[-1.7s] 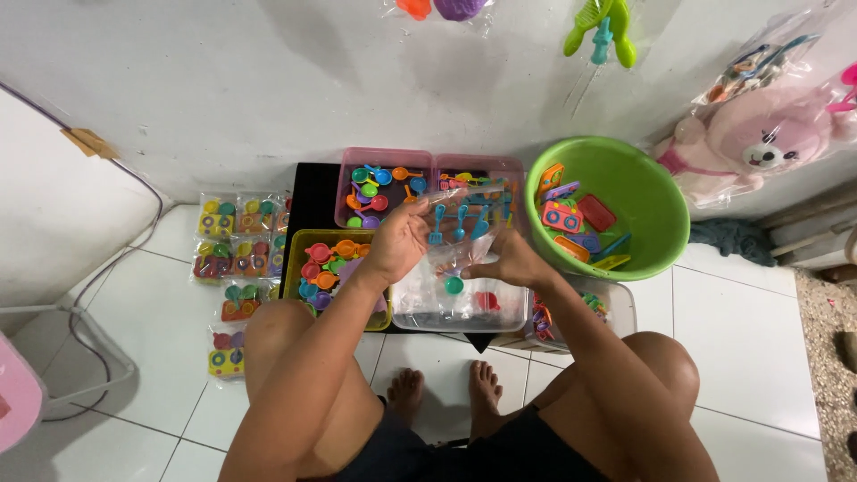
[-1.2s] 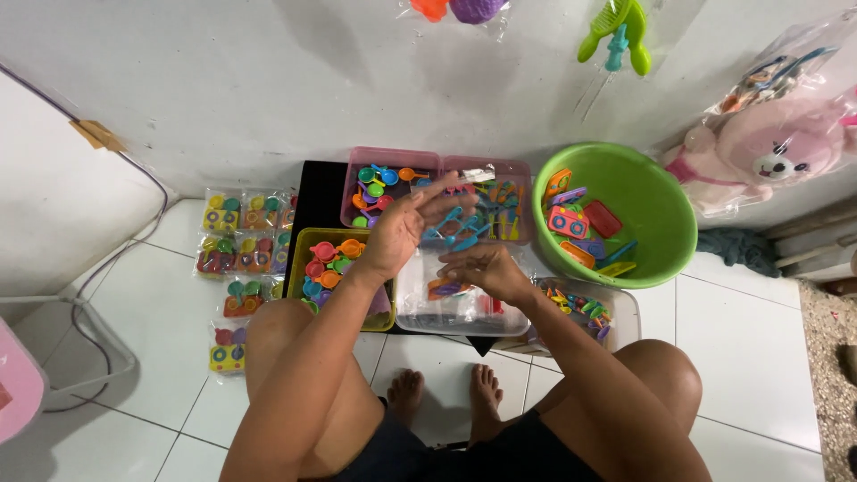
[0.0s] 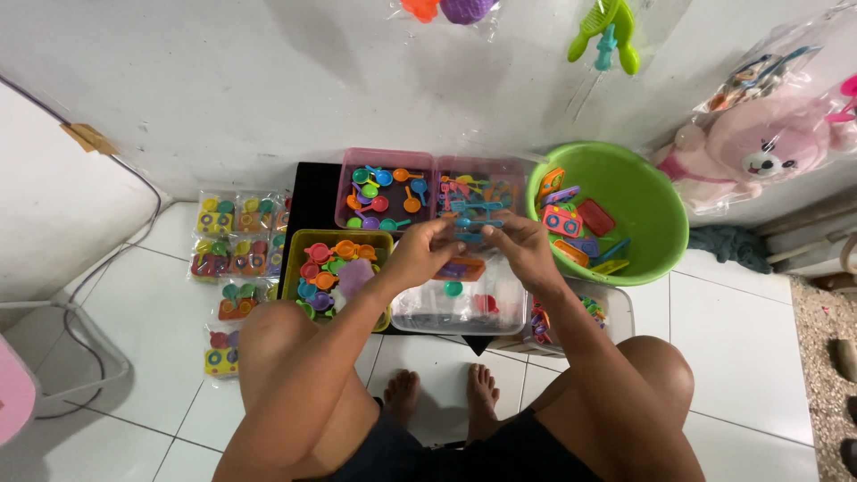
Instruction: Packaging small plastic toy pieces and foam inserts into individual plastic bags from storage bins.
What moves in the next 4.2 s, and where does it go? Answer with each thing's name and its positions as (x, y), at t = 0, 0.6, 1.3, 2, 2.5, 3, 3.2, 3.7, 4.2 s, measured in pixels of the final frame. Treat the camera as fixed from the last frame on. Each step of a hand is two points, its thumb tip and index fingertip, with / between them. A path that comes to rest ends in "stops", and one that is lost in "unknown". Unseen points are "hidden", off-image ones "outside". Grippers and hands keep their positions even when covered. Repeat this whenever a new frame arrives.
clear plastic bag with blue toy utensils and orange toy stove: (471, 222) (481, 222) (468, 198) (451, 200) (458, 201) (457, 198) (459, 199) (449, 204) (457, 208)
left hand: (464, 249)/(468, 227) (450, 255)/(458, 243) (457, 236)/(457, 229) (464, 244)/(460, 226) (460, 238)/(455, 223) (460, 234)/(454, 223) (460, 233)/(453, 222) (472, 245)/(466, 229) (470, 249)/(465, 232)
right hand: (482, 231)/(481, 228) (516, 219)/(525, 187) (481, 246)/(489, 238) (479, 227)/(482, 231) (478, 229)/(476, 247) (479, 232)/(483, 229) (483, 226)/(480, 239) (480, 229)/(485, 233) (483, 229)/(489, 226)

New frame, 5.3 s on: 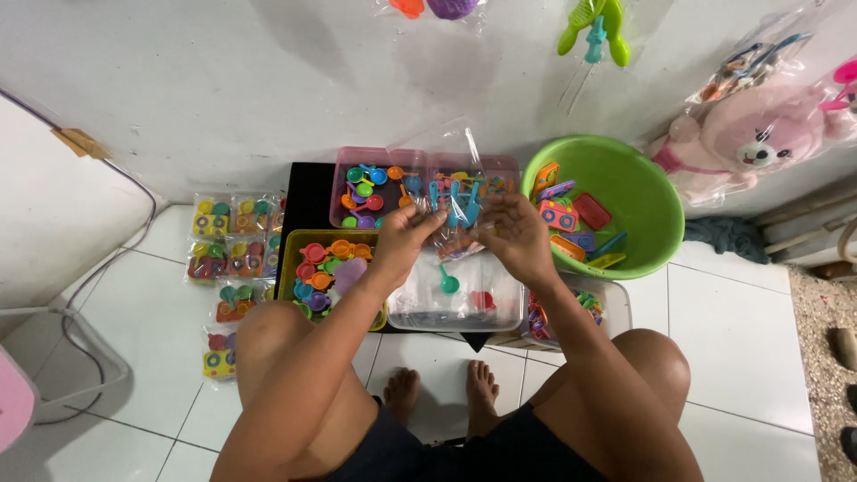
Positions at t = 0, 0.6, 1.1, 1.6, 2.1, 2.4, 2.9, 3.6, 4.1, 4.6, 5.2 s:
clear plastic bag with blue toy utensils and orange toy stove: (450, 191) (466, 199) (464, 197) (455, 196) (451, 192) (465, 193) (491, 195) (485, 206) (483, 196) (480, 182) (467, 178)
left hand: (441, 217)/(441, 210) (446, 213)/(444, 205) (443, 212)/(442, 206) (446, 219)/(445, 211) (449, 221)/(448, 217) (460, 233)/(455, 194) (462, 261)/(474, 238) (463, 250)/(475, 242) (458, 241)/(468, 232) (451, 233)/(459, 235) (457, 234)/(454, 242)
right hand: (470, 234)/(489, 200) (477, 230)/(483, 215) (463, 246)/(473, 219) (464, 244)/(475, 210) (476, 232)/(483, 210) (483, 219)/(478, 217) (504, 204)/(496, 204) (504, 203)/(496, 197) (480, 230)/(482, 223) (487, 233)/(491, 237) (483, 211)/(486, 225)

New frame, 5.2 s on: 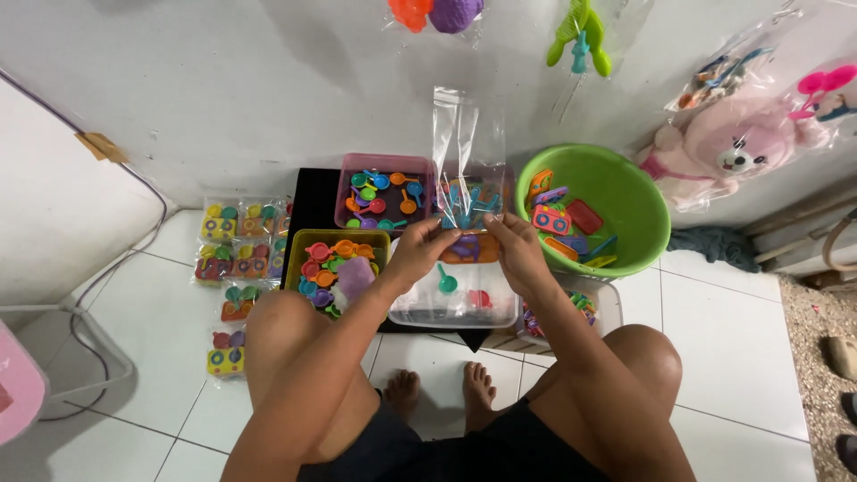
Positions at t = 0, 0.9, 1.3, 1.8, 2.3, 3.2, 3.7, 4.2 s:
clear plastic bag with blue toy utensils and orange toy stove: (467, 179) (432, 226) (435, 225) (431, 223) (438, 231) (428, 231) (437, 230) (436, 230)
left hand: (458, 232)/(455, 240) (465, 254)/(449, 255) (472, 263)/(456, 241) (470, 258)/(449, 233) (473, 256)/(452, 228) (445, 231)/(434, 228) (439, 227)/(439, 227) (428, 222)/(423, 254)
right hand: (483, 210)/(485, 224) (463, 277)/(464, 272) (474, 275)/(471, 270) (469, 271)/(469, 271) (476, 269)/(471, 270) (462, 274)/(461, 259) (463, 266)/(467, 249) (465, 269)/(469, 247)

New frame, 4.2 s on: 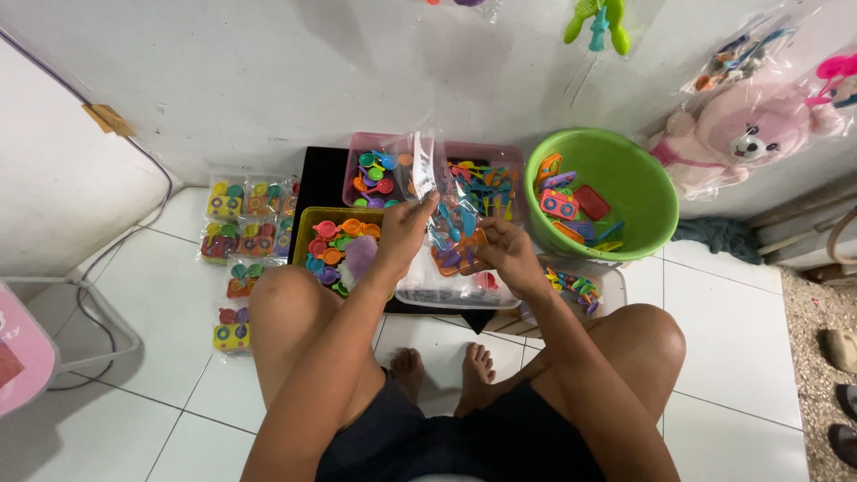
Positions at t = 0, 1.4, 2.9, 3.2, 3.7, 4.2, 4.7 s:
clear plastic bag with blue toy utensils and orange toy stove: (442, 205) (469, 162) (473, 212) (478, 203) (481, 196) (490, 190) (483, 221)
left hand: (435, 196)/(429, 227) (469, 251)/(458, 210) (461, 263)/(476, 247) (468, 269)/(475, 242) (478, 268)/(474, 241) (462, 226)/(465, 245) (481, 250)/(457, 203)
right hand: (469, 245)/(472, 224) (485, 236)/(491, 218) (484, 241)/(487, 231) (486, 234)/(485, 228) (499, 221)/(491, 216) (504, 216)/(497, 211) (462, 241)/(458, 231)

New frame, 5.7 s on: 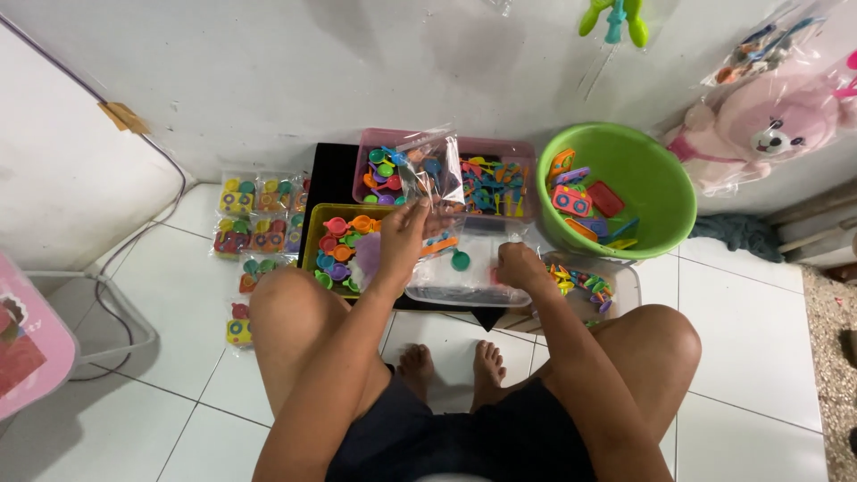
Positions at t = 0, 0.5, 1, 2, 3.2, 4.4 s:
clear plastic bag with blue toy utensils and orange toy stove: (433, 191) (471, 217) (481, 237) (482, 247) (485, 240) (492, 220)
red toy pan: (497, 274) (510, 228) (528, 208) (514, 221) (514, 224) (490, 216)
left hand: (434, 200)/(440, 196) (458, 221)/(469, 223) (479, 252)/(487, 258) (480, 253)/(487, 258) (485, 251)/(495, 243) (475, 248)/(483, 226)
right hand: (502, 270)/(505, 269) (515, 227)/(518, 221) (541, 201)/(542, 199) (514, 223)/(518, 207) (516, 210)/(515, 207) (482, 251)/(500, 201)

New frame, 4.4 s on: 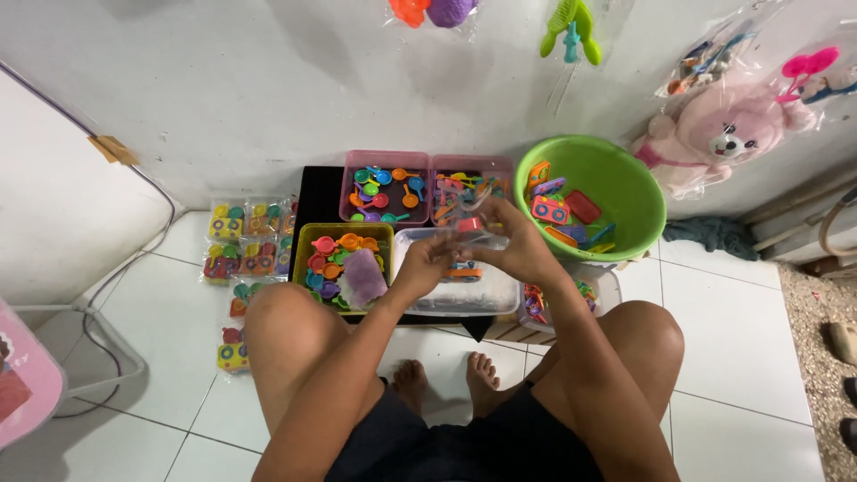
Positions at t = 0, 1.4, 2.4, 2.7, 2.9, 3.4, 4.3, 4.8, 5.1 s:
clear plastic bag with blue toy utensils and orange toy stove: (469, 230) (484, 219) (433, 178) (437, 190) (436, 195) (459, 214) (480, 213) (473, 210) (469, 209)
red toy pan: (467, 226) (468, 250) (426, 228) (422, 230) (418, 235) (434, 248) (457, 251) (452, 247) (444, 245)
teal green toy pan: hidden hidden hidden (460, 262) (479, 239) (529, 150) (505, 156) (474, 239) (464, 234)
left hand: (455, 258)/(461, 237) (469, 276)/(472, 250) (434, 249)/(428, 214) (430, 252)/(423, 215) (428, 256)/(424, 218) (438, 271)/(442, 234) (458, 274)/(462, 239) (455, 268)/(459, 235) (451, 265)/(450, 235)
right hand: (460, 259)/(475, 211) (495, 212)/(496, 208) (440, 274)/(438, 269) (452, 262)/(459, 264) (475, 244)/(472, 232) (533, 166)/(528, 150) (501, 166)/(506, 145) (499, 174)/(528, 110) (471, 238)/(474, 225)

